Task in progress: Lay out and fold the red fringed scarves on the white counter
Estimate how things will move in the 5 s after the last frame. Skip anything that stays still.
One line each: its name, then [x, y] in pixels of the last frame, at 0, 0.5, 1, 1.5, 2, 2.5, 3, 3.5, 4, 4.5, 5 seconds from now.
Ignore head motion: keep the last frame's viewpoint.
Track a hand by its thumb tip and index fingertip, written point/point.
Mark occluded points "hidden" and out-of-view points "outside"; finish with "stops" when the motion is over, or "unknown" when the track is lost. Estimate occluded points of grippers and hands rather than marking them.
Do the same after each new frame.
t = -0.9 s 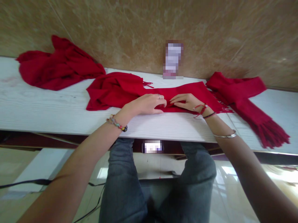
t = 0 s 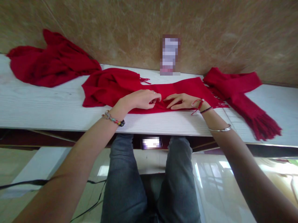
red fringed scarf: [156, 89] [157, 90] [156, 89] [154, 88] [154, 89] [154, 88] [154, 89] [153, 90] [151, 90] [149, 89] [151, 91]
left hand: [155, 105]/[158, 104] [152, 104]/[153, 104] [156, 106]/[157, 107] [158, 106]/[159, 108] [158, 107]/[158, 108] [157, 105]/[157, 106] [157, 107]/[158, 108] [156, 113]/[158, 112] [162, 112]/[167, 109] [162, 103]/[164, 103] [160, 109]/[166, 110]
right hand: [171, 110]/[166, 110] [171, 111]/[164, 108] [170, 110]/[165, 107] [171, 110]/[166, 108] [167, 111]/[165, 108] [170, 106]/[169, 107] [170, 109]/[169, 110] [172, 109]/[170, 111] [178, 109]/[173, 108] [179, 103]/[179, 104] [183, 108]/[180, 109]

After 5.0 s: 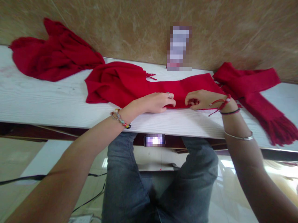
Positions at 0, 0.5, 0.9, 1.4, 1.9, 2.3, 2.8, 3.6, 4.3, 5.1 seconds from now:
red fringed scarf: [157, 87] [157, 87] [158, 87] [158, 87] [158, 87] [163, 103] [159, 86] [158, 86] [156, 85] [155, 87]
left hand: [166, 107]/[172, 109] [164, 103]/[172, 107] [164, 110]/[170, 111] [172, 114]/[178, 109] [173, 108]/[175, 108] [167, 96]/[164, 97] [171, 106]/[175, 98] [171, 111]/[175, 101] [169, 100]/[172, 101] [167, 102]/[172, 106]
right hand: [191, 106]/[187, 107] [190, 104]/[191, 104] [189, 110]/[190, 110] [186, 109]/[187, 109] [184, 109]/[187, 108] [185, 109]/[186, 108] [184, 108]/[187, 108] [184, 110]/[183, 107] [183, 103]/[181, 104] [189, 103]/[185, 106]

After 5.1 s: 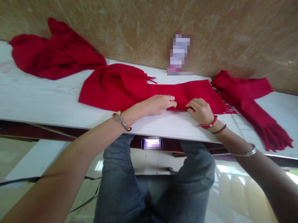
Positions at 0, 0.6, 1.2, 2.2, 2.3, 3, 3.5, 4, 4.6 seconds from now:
red fringed scarf: [156, 90] [157, 90] [157, 91] [151, 95] [152, 95] [152, 94] [153, 91] [156, 90] [157, 91]
left hand: [167, 106]/[172, 109] [164, 109]/[175, 110] [173, 109]/[175, 113] [171, 130]/[176, 112] [171, 132]/[176, 112] [171, 128]/[173, 113] [169, 110]/[171, 107] [168, 113]/[174, 109] [177, 106]/[177, 107]
right hand: [188, 107]/[184, 109] [188, 109]/[183, 112] [191, 112]/[184, 114] [174, 97]/[170, 101] [172, 92]/[168, 95] [169, 94]/[162, 91] [173, 101]/[169, 94] [185, 101]/[180, 99] [192, 107]/[188, 110]

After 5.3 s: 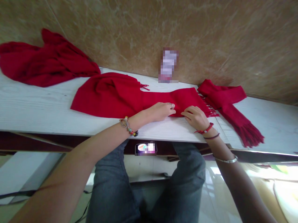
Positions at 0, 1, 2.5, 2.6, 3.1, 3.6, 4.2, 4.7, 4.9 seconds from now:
red fringed scarf: [149, 99] [149, 100] [147, 97] [147, 98] [155, 111] [154, 115] [144, 97] [149, 115] [148, 115]
left hand: [169, 112]/[173, 114] [175, 116]/[176, 117] [169, 109]/[174, 106] [171, 113]/[176, 109] [160, 96]/[157, 89] [166, 106]/[160, 95] [168, 115]/[166, 100] [165, 110]/[164, 99] [164, 111]/[165, 100]
right hand: [184, 114]/[180, 116] [182, 116]/[179, 119] [185, 116]/[182, 120] [185, 117]/[182, 119] [185, 117]/[182, 120] [185, 117]/[182, 119] [177, 119]/[173, 118] [171, 115]/[169, 116] [170, 116]/[169, 116]

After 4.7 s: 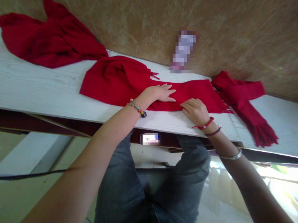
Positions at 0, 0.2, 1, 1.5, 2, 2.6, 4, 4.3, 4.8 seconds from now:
red fringed scarf: [157, 105] [157, 106] [158, 106] [156, 86] [159, 104] [156, 105] [154, 86] [154, 84] [156, 85]
left hand: [175, 102]/[175, 90] [175, 103]/[175, 91] [178, 103]/[184, 94] [178, 104]/[186, 102] [171, 92]/[168, 84] [172, 95]/[170, 86] [164, 107]/[177, 105] [166, 103]/[172, 97] [163, 107]/[172, 110]
right hand: [182, 107]/[179, 108] [181, 108]/[179, 109] [183, 109]/[180, 112] [183, 109]/[179, 111] [183, 110]/[178, 111] [174, 109]/[171, 108] [175, 109]/[171, 111] stops

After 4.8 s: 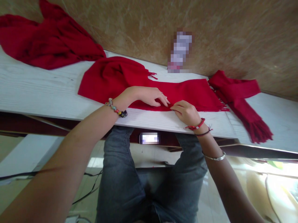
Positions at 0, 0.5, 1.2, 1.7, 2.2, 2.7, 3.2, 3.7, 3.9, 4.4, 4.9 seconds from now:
red fringed scarf: [155, 85] [155, 105] [150, 86] [149, 86] [148, 85] [148, 86] [148, 86] [148, 86] [149, 85] [153, 84] [151, 93]
left hand: [161, 106]/[171, 109] [163, 100]/[169, 97] [168, 104]/[172, 96] [167, 107]/[172, 97] [169, 110]/[167, 90] [169, 109]/[165, 90] [169, 110]/[165, 90] [169, 109]/[166, 90] [169, 109]/[165, 90] [167, 108]/[165, 91] [139, 86]/[146, 88]
right hand: [175, 108]/[169, 110] [175, 108]/[169, 111] [174, 109]/[172, 112] [179, 103]/[176, 97] [171, 96]/[169, 88] [186, 92]/[186, 84] [187, 89]/[187, 83] [171, 94]/[169, 87] [177, 92]/[176, 87] [177, 89]/[175, 82] [166, 98]/[163, 91]

